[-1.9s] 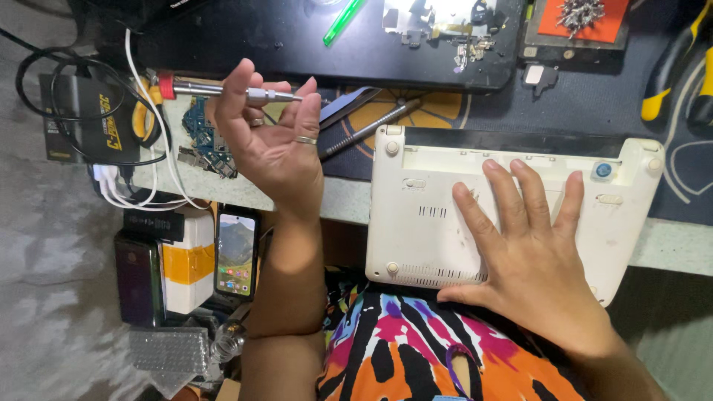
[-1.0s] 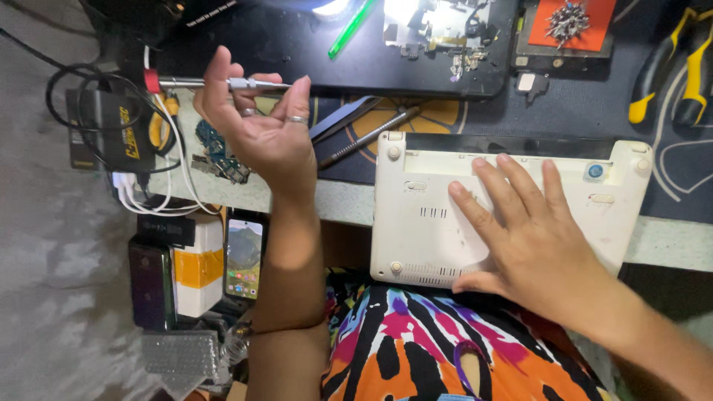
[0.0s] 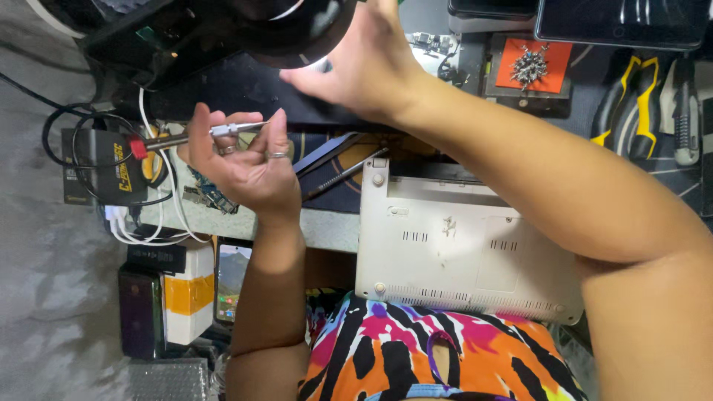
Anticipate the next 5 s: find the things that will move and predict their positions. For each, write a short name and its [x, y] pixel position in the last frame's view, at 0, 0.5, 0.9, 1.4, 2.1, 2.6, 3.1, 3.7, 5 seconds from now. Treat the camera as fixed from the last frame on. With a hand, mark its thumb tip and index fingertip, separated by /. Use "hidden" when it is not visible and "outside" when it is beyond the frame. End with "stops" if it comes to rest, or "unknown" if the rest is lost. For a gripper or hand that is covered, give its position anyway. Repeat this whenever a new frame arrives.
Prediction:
silver precision screwdriver with red cap: [200, 135] [197, 128] [195, 115] [197, 92] [284, 205] [328, 307] [334, 304] [345, 304] [351, 294]
small white laptop: [474, 244] [474, 244] [474, 244] [474, 244] [480, 239] [479, 231] [481, 231] [474, 236] [468, 232]
small round white plastic cap: [293, 79] [289, 86] [283, 97] [289, 114] stops
left hand: [282, 116]/[203, 106] [283, 109]/[202, 103] [283, 105]/[195, 89] [288, 100]/[202, 70] [313, 217]/[272, 208] [351, 298]/[333, 293] [357, 310]/[326, 313] [361, 304]/[342, 302] [362, 307]/[349, 311]
right hand: [291, 83]/[295, 20] [294, 71]/[279, 46] [292, 82]/[304, 65] [335, 128]/[337, 111] [430, 322]/[424, 231] [424, 311]/[420, 221] [427, 312]/[419, 222] [422, 313]/[410, 230] [362, 278]/[358, 268]

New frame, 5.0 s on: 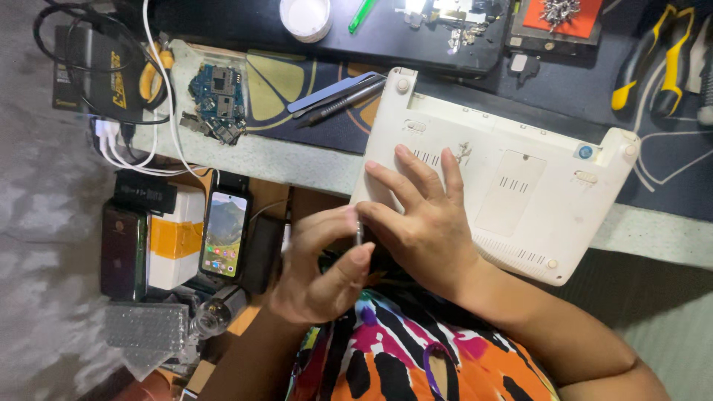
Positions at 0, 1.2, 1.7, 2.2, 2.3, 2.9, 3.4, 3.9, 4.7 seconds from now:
silver precision screwdriver with red cap: [360, 234] [336, 232] [323, 234] [309, 248] [311, 251] [326, 231] [399, 149] [390, 158] [487, 152]
small white laptop: [490, 180] [483, 176] [483, 173] [478, 173] [478, 173] [478, 173] [486, 172] [474, 176] [462, 178]
left hand: [368, 250]/[360, 250] [349, 237]/[332, 225] [337, 236]/[298, 225] [333, 242]/[297, 217] [336, 243]/[285, 241] [351, 233]/[289, 226] [408, 161]/[365, 115] [389, 163]/[340, 125] [483, 161]/[479, 139]
right hand: [366, 222]/[364, 211] [373, 220]/[363, 199] [370, 219]/[364, 201] [370, 148]/[375, 142] [355, 88]/[359, 85] [510, 64]/[518, 62] [556, 202]/[596, 187] [544, 200]/[581, 186] [494, 171]/[510, 154]

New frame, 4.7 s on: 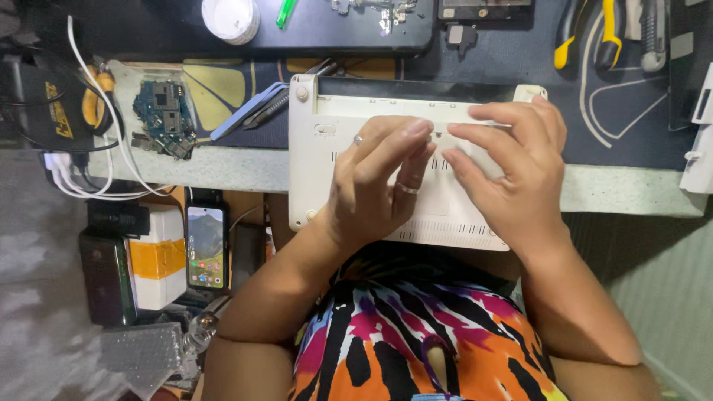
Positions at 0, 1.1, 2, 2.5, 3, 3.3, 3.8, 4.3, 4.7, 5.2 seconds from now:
silver precision screwdriver with red cap: [424, 136] hidden hidden hidden hidden [445, 143] [445, 144] [442, 141] [442, 140] hidden
left hand: [427, 145]/[408, 125] [446, 163]/[480, 138] [460, 162]/[488, 135] [454, 144]/[474, 114] [465, 154]/[489, 126] [467, 159]/[481, 133] [467, 157]/[483, 145] [458, 157]/[475, 142] [465, 156]/[469, 137] [453, 142]/[446, 114]
right hand: [449, 153]/[460, 135] [455, 148]/[465, 145] [455, 146]/[469, 148] [454, 151]/[464, 146] [457, 149]/[469, 146] [457, 147]/[458, 145] [454, 149]/[450, 144] [451, 151]/[453, 144] [451, 151]/[456, 145] [448, 151]/[461, 140]

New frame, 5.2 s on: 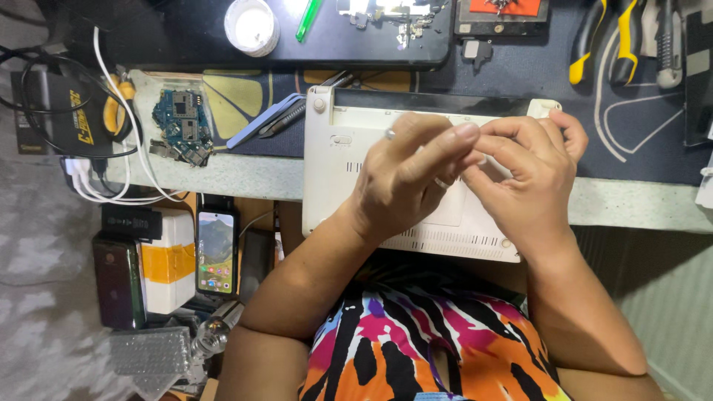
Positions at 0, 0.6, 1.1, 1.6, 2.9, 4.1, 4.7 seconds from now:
silver precision screwdriver with red cap: hidden hidden hidden [464, 156] [450, 144] [423, 117] [421, 165]
left hand: [466, 150]/[463, 124] [459, 145]/[441, 124] [468, 162]/[480, 143] [473, 172]/[492, 158] [462, 149]/[437, 126] [449, 127]/[402, 84] [427, 175]/[427, 127]

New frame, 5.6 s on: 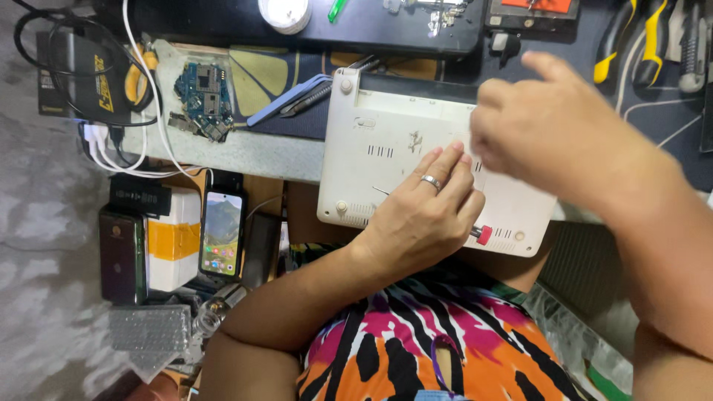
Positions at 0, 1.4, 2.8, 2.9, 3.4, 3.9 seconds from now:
silver precision screwdriver with red cap: [435, 214] [434, 217] [499, 139] [502, 138] [506, 141] hidden
left hand: [466, 209]/[461, 193] [466, 207]/[461, 185] [497, 151]/[503, 139] [498, 152]/[504, 139] [513, 159]/[549, 137] [528, 149]/[543, 132]
right hand: [481, 150]/[493, 134] [488, 130]/[499, 120] [465, 181]/[499, 142] [465, 181]/[498, 142] [469, 184]/[502, 141] [467, 184]/[512, 129]

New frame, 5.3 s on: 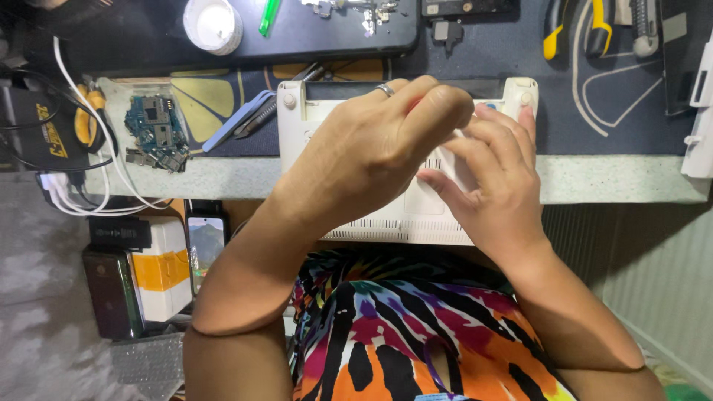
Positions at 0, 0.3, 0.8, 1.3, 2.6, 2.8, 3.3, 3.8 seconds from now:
silver precision screwdriver with red cap: [416, 106] [420, 108] [412, 115] [405, 121] hidden hidden hidden [341, 170]
left hand: [438, 132]/[451, 108] [439, 131]/[464, 100] [434, 135]/[451, 101] [433, 134]/[438, 118] [433, 143]/[432, 121] [429, 140]/[441, 114] [430, 131]/[430, 101] [358, 164]/[332, 136]
right hand: [420, 174]/[444, 144] [430, 167]/[447, 151] [435, 151]/[447, 147] [438, 144]/[442, 132] [435, 150]/[442, 126] [435, 150]/[441, 132] [439, 152]/[435, 143] [437, 142]/[443, 130]

